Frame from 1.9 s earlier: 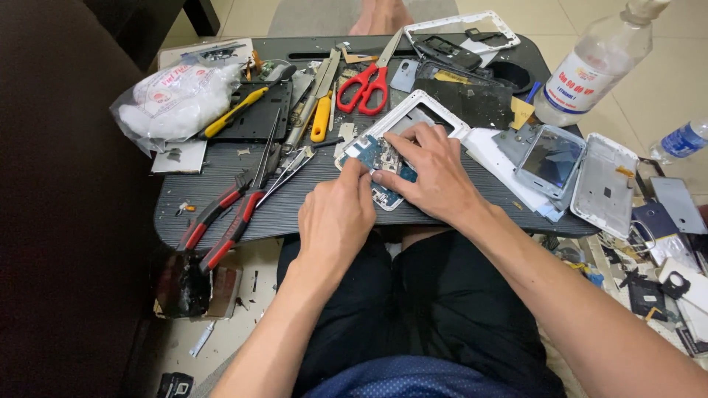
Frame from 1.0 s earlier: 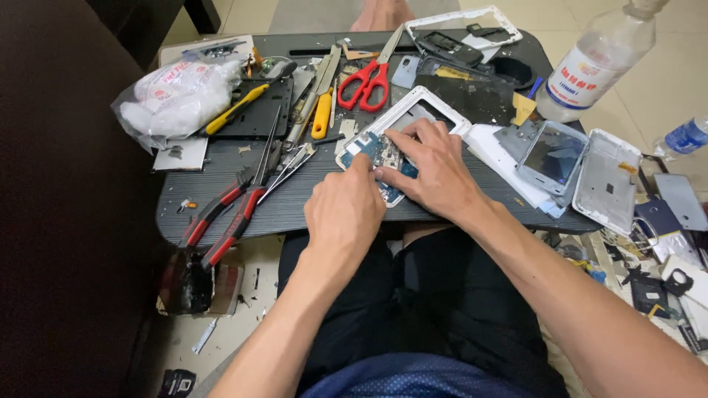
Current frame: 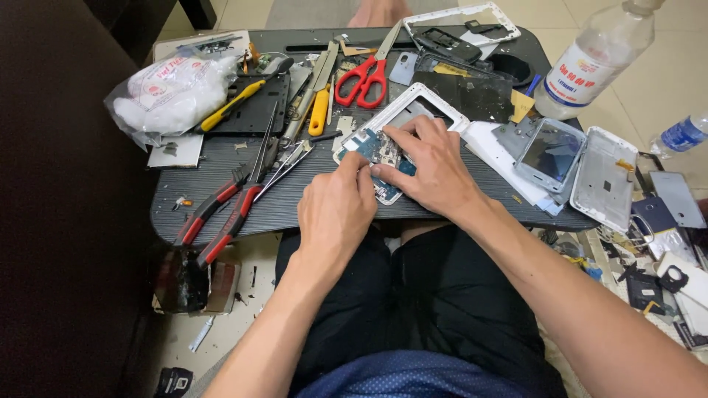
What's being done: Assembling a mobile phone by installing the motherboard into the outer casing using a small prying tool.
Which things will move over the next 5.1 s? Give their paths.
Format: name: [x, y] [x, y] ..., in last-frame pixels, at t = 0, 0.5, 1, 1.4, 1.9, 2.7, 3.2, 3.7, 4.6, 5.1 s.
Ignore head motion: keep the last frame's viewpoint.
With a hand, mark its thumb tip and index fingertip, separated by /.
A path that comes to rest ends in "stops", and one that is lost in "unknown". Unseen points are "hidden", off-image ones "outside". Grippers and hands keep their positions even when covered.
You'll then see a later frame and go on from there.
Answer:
left hand: [363, 172]/[363, 170] [368, 170]/[367, 164] [367, 167]/[365, 165] [372, 169]/[366, 165] [358, 155]/[360, 155] [345, 163]/[352, 160] [363, 169]/[365, 166] [370, 170]/[368, 168] [364, 171]/[372, 164] [362, 178]/[372, 168]

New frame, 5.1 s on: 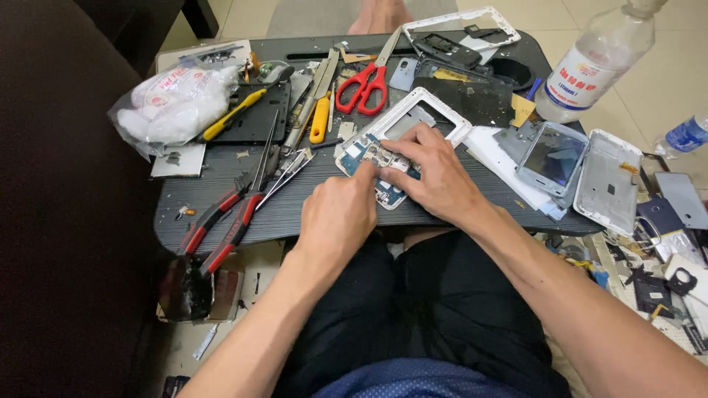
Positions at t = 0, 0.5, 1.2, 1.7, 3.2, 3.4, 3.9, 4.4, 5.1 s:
left hand: [363, 184]/[372, 174] [365, 188]/[366, 181] [366, 185]/[365, 180] [362, 173]/[369, 171] [372, 184]/[368, 184] [368, 187]/[366, 183] [368, 185]/[368, 183] [358, 179]/[362, 176] [346, 175]/[347, 171]
right hand: [383, 171]/[380, 144] [380, 170]/[381, 145] [385, 173]/[379, 144] [388, 160]/[392, 165] [382, 174]/[390, 151] [381, 175]/[390, 150] [381, 176]/[390, 151] [386, 176]/[393, 148] [380, 174]/[385, 145]

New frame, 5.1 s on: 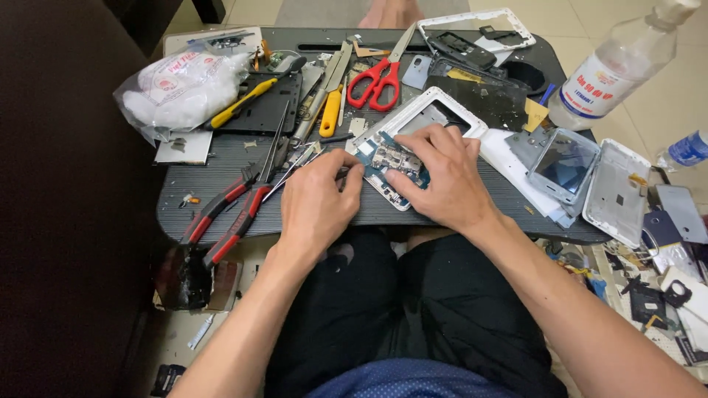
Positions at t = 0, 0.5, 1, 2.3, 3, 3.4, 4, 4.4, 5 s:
left hand: [356, 172]/[357, 168] [357, 169]/[357, 167] [371, 179]/[372, 171] [374, 189]/[368, 188] [375, 184]/[375, 181] [374, 184]/[374, 179] [375, 182]/[376, 179] stops

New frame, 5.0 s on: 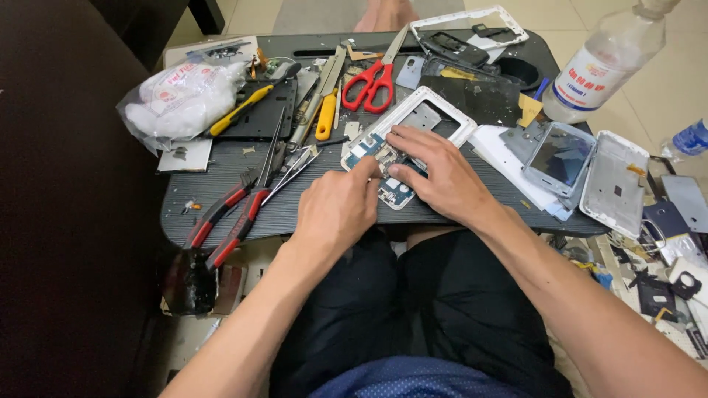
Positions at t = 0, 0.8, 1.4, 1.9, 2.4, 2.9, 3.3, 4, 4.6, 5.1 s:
small black screwdriver: hidden [341, 175] [296, 192] stops
flat metal prying blade: [273, 142] [273, 142] [303, 128] [331, 116] [339, 142] [338, 149] [336, 144] stops
left hand: [369, 184]/[373, 175] [336, 173]/[330, 165] [283, 139]/[272, 130] [362, 138]/[351, 143] [370, 146]/[362, 146] [368, 148]/[363, 150] [365, 149]/[365, 150] stops
right hand: [392, 166]/[383, 136] [385, 161]/[411, 142] [385, 163]/[408, 143] [385, 166]/[405, 143] [386, 167]/[397, 142] stops

